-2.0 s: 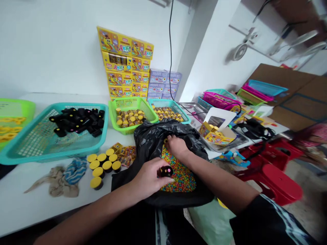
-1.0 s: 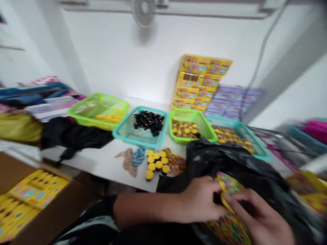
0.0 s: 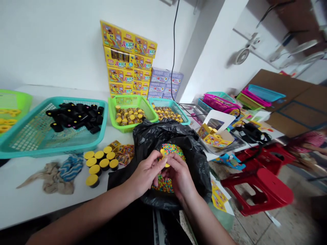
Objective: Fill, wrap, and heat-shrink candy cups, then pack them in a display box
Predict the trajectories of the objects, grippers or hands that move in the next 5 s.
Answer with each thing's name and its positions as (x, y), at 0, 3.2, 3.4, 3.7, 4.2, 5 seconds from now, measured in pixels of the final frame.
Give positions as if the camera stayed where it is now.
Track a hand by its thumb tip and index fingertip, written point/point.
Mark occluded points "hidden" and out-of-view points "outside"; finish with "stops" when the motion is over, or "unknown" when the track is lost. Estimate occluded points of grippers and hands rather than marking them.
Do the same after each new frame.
small black candy cup: (165, 165) hidden hidden (167, 174) (166, 173) (154, 168)
round yellow lid: (166, 162) hidden hidden (171, 167) (170, 167) (155, 163)
left hand: (167, 159)/(166, 163) (123, 145)/(118, 146) (129, 150)/(125, 145) (127, 148)/(124, 145) (128, 145)/(125, 144) (146, 153)/(147, 155)

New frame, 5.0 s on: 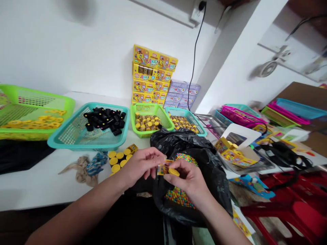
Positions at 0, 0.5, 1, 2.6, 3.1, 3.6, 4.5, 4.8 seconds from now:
small black candy cup: (173, 176) (180, 179) (180, 176) hidden (178, 175) (178, 168) (180, 173) (179, 172)
round yellow lid: (174, 172) (182, 176) (182, 166) hidden (181, 166) (183, 161) (186, 168) (181, 167)
printed shrink sleeve: (163, 168) (170, 166) (170, 179) hidden (171, 183) stops
left hand: (167, 161)/(165, 163) (171, 167)/(165, 174) (175, 182)/(165, 181) (176, 177)/(176, 172) (175, 172)/(176, 178) stops
right hand: (164, 176)/(171, 174) (175, 177)/(179, 175) (178, 167)/(178, 166) (164, 162)/(163, 156) (175, 165)/(177, 163) (182, 163)/(185, 162) (180, 168)/(186, 167) (178, 168)/(178, 168)

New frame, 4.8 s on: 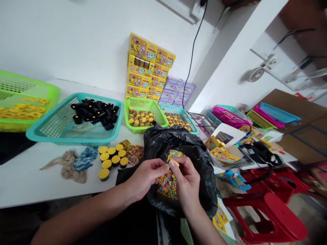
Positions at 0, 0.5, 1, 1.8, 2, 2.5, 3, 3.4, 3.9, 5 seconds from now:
round yellow lid: (175, 162) (172, 163) (173, 163) (175, 168) (173, 169) (174, 172) (175, 172) (174, 171) (169, 169) hidden
printed shrink sleeve: (165, 178) (165, 175) (167, 173) (167, 166) (170, 161) (173, 166) (175, 165) (175, 165) (168, 162) hidden
left hand: (170, 165)/(167, 173) (170, 167)/(170, 170) (168, 163)/(171, 169) (170, 163)/(168, 160) (170, 156)/(170, 160) (174, 159)/(176, 161) (175, 159)/(177, 164) (173, 161)/(175, 166) (171, 158)/(169, 157) (106, 157)/(102, 163)
right hand: (171, 163)/(172, 163) (174, 166)/(172, 164) (175, 167)/(173, 161) (170, 173)/(172, 163) (170, 173)/(173, 161) (173, 174)/(174, 161) (174, 174)/(177, 162) (174, 173)/(174, 164) (170, 166)/(170, 156) (150, 122)/(151, 121)

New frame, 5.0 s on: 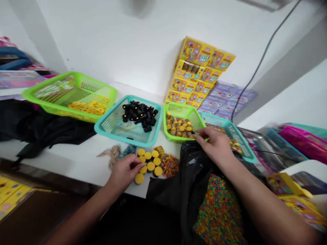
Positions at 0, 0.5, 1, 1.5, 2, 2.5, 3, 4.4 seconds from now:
printed shrink sleeve: hidden hidden hidden (170, 154) (168, 161) (149, 163) (152, 177) (163, 188)
black candy cup with yellow lid: (158, 172) (158, 172) (158, 172) (158, 172) (158, 172) (157, 171) (162, 178) (173, 178)
left hand: (143, 163)/(138, 168) (166, 158)/(162, 162) (168, 160)/(168, 158) (170, 154)/(171, 156) (165, 159)/(162, 163) (150, 167)/(141, 166) (154, 178)/(147, 177) (170, 183)/(170, 179)
right hand: (193, 136)/(194, 135) (198, 188)/(195, 186) (207, 199)/(205, 197) (191, 180)/(191, 177) (168, 163)/(171, 165) (158, 174)/(157, 167) (163, 177)/(174, 168) (170, 175)/(183, 174)

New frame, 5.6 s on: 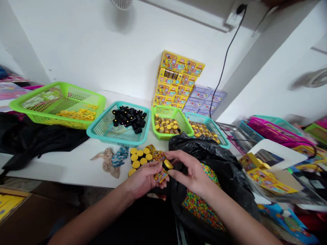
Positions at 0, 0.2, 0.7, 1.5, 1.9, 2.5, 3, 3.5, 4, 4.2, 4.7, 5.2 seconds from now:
printed shrink sleeve: (161, 175) (163, 172) (164, 167) (167, 159) (169, 156) (168, 159) (170, 158) (165, 157) (159, 153) (154, 150) hidden hidden
black candy cup with yellow lid: (167, 166) (166, 168) (169, 166) (168, 163) (169, 159) (168, 163) (170, 162) (165, 159) (157, 155) (152, 150) (162, 116) hidden
left hand: (164, 165)/(167, 169) (165, 164)/(166, 166) (165, 157)/(167, 160) (166, 153)/(169, 155) (166, 153)/(171, 156) (168, 155)/(169, 159) (168, 156)/(172, 159) (165, 155)/(168, 158) (158, 150)/(162, 155) (154, 148)/(156, 151) (130, 150)/(131, 160) (127, 156)/(128, 165)
right hand: (168, 172)/(164, 157) (162, 176)/(159, 160) (166, 171)/(165, 160) (171, 167)/(166, 157) (174, 166)/(170, 156) (175, 167)/(167, 161) (174, 166)/(169, 158) (169, 163)/(165, 155) (164, 158)/(158, 156) (154, 158)/(151, 146) (162, 115)/(164, 112) (155, 117)/(157, 114)

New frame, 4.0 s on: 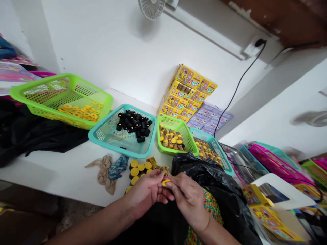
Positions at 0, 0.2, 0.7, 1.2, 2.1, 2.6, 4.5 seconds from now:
printed shrink sleeve: (166, 176) (160, 171) hidden hidden hidden hidden hidden
black candy cup with yellow lid: (166, 181) (160, 174) (168, 129) hidden hidden hidden hidden
black bag-lined bin of colorful candies: (209, 206) (209, 206) (209, 206) (209, 206) (209, 206) (209, 206) (224, 233)
left hand: (166, 172)/(169, 178) (161, 169)/(162, 172) (133, 165)/(131, 176) (128, 170)/(126, 180) (119, 170)/(119, 165) (131, 175)/(131, 173) (185, 163)/(182, 165)
right hand: (171, 183)/(166, 180) (159, 181)/(159, 165) (168, 127)/(170, 124) (160, 126)/(162, 124) (165, 156)/(165, 156) (166, 178)/(164, 179) (246, 201)/(244, 201)

